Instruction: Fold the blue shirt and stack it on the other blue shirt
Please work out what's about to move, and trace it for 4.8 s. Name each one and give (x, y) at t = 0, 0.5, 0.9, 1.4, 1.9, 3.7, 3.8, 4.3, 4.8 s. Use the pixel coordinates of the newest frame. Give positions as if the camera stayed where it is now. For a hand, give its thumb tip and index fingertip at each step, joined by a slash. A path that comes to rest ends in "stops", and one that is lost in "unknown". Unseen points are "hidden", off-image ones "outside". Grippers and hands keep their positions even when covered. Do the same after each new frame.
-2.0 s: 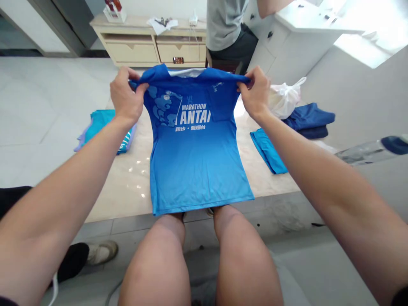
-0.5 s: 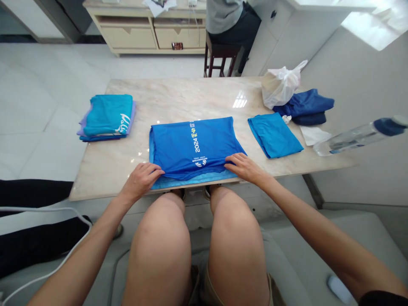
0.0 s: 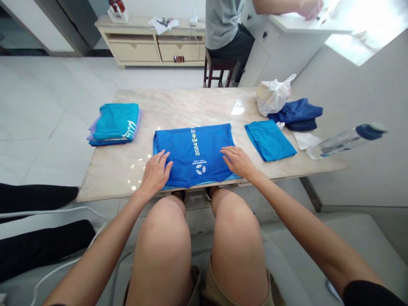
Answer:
blue marathon T-shirt: (194, 156) (195, 146) (197, 146) (196, 147) (214, 167) (195, 171) (194, 169) (195, 169) (197, 166)
left hand: (172, 164)/(170, 155) (176, 149)/(172, 138) (191, 154)/(191, 151) (235, 171)/(228, 163) (258, 185)/(259, 187) (179, 181)/(177, 183) (180, 178)/(176, 178) (173, 173)/(172, 174) (186, 150)/(181, 151)
right hand: (223, 159)/(219, 154) (214, 152)/(216, 140) (245, 169)/(239, 165) unknown

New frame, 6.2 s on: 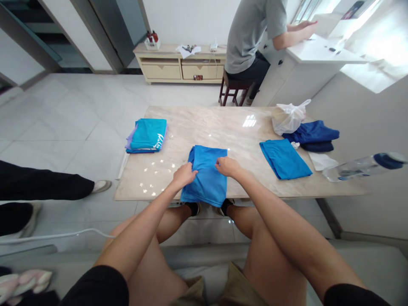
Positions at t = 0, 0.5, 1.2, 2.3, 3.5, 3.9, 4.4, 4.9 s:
blue marathon T-shirt: (206, 176) (205, 177) (201, 178) (200, 182) (219, 147) (215, 175) (207, 182) (207, 183)
left hand: (195, 172)/(191, 171) (186, 188)/(184, 188) unknown
right hand: (216, 165)/(218, 166) (204, 154)/(202, 144) (199, 147)/(200, 145) (211, 177)/(218, 181) (241, 136)/(246, 141) (238, 156)/(241, 158) (230, 167)/(226, 168) (213, 179)/(209, 165)

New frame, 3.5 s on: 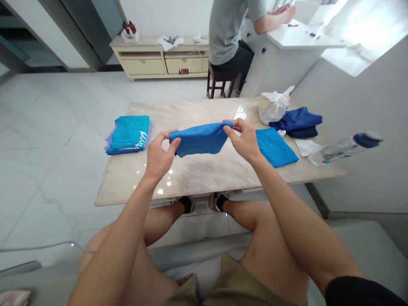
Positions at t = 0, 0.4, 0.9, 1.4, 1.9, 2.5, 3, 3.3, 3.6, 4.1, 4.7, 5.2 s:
blue marathon T-shirt: (200, 139) (201, 169) (195, 177) (196, 178) (191, 184) (206, 169) (231, 161) (232, 162) (238, 160) (245, 158) (288, 137) (266, 144)
left hand: (179, 135)/(173, 140) (181, 152)/(176, 156) (191, 185)/(190, 183) (193, 176)/(189, 174) (180, 175)/(175, 175) (191, 171)/(185, 171) (230, 185)/(222, 180) (224, 179)/(217, 176) (234, 156)/(229, 154) (227, 140)/(225, 145) (233, 139)/(228, 143) (251, 137)/(244, 142)
right hand: (222, 125)/(229, 130) (224, 148)/(227, 149) (217, 159)/(214, 161) (202, 174)/(197, 160) (195, 174)/(200, 172) (215, 157)/(217, 156) (237, 160)/(241, 160) (237, 157)/(238, 159) (238, 150)/(238, 154) (254, 146)/(255, 149) (301, 128)/(295, 130) (282, 150)/(288, 150)

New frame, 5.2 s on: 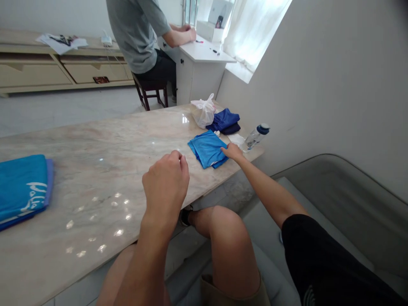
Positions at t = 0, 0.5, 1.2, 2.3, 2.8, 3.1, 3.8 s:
left hand: (181, 159)/(180, 163) (176, 158)/(174, 162) (165, 167)/(160, 170) outside outside outside/(120, 291) (124, 276)/(148, 276)
right hand: (222, 150)/(226, 149) (224, 145)/(225, 140) (206, 204)/(202, 195) outside/(171, 302) (200, 305)/(202, 281) (180, 270)/(174, 241) (167, 239)/(164, 257)

